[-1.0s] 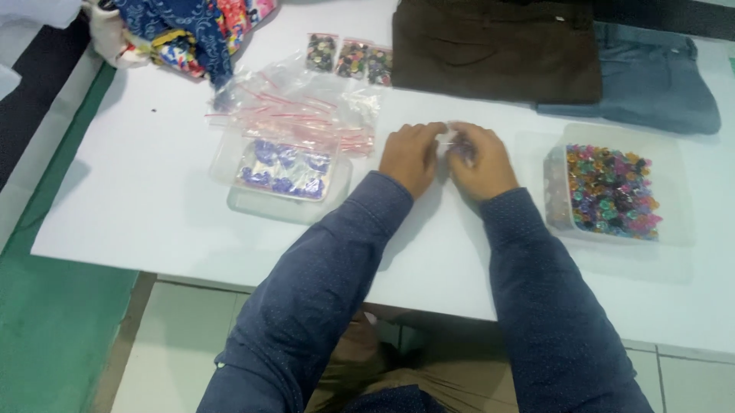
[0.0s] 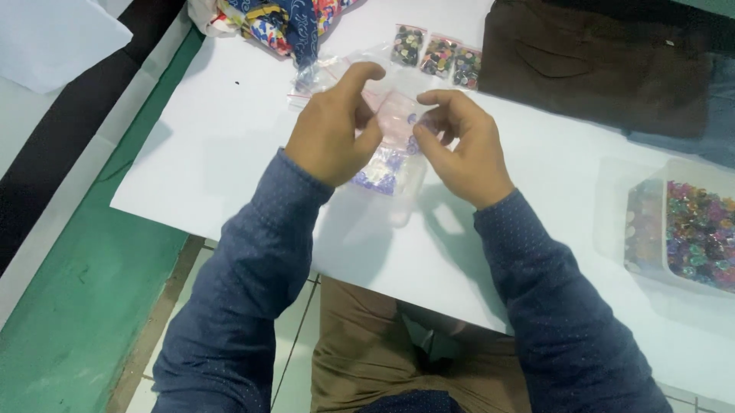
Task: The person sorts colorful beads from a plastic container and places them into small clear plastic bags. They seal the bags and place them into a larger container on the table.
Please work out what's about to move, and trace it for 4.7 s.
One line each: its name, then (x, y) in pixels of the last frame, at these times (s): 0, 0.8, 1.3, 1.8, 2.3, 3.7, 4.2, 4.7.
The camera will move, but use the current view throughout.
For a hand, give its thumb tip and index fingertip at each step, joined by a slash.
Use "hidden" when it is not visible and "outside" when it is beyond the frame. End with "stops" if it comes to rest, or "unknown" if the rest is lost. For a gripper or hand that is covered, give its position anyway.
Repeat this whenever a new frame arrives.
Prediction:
small clear bag of purple beads: (399, 122) (371, 148) (382, 166) (363, 148) stops
left hand: (370, 123)/(382, 79) (383, 186)/(378, 187) (371, 166)/(368, 162) (472, 177)/(477, 154) (677, 214)/(687, 197) (710, 198)/(727, 191) (694, 199)/(723, 192) (693, 199)/(721, 192)
right hand: (420, 129)/(420, 103) (396, 144)/(385, 137) (400, 149)/(394, 148) (493, 161)/(490, 152) (732, 221)/(733, 210) (733, 241)/(732, 226) (695, 219)/(714, 189) outside

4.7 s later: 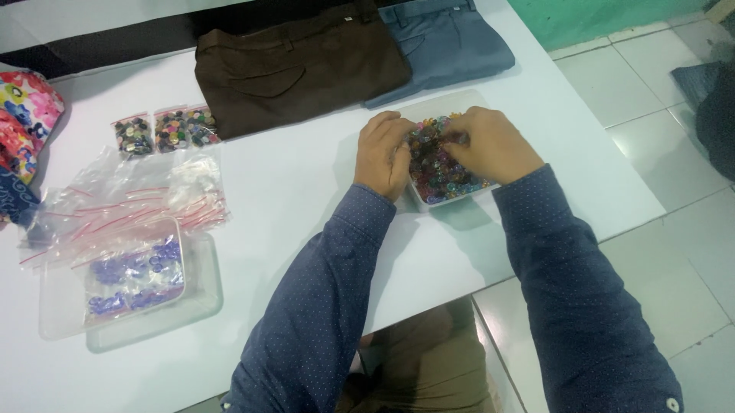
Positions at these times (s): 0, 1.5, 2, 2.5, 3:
pinch of small purple beads: hidden (421, 137) (428, 133) (398, 129) (288, 168)
left hand: (403, 145)/(417, 129) (424, 143)/(433, 130) (424, 145)/(432, 129) (398, 133)/(403, 119) (285, 175)/(287, 166)
right hand: (449, 144)/(443, 132) (447, 147)/(441, 138) (435, 133)/(432, 130) (400, 131)/(393, 120) (299, 169)/(294, 165)

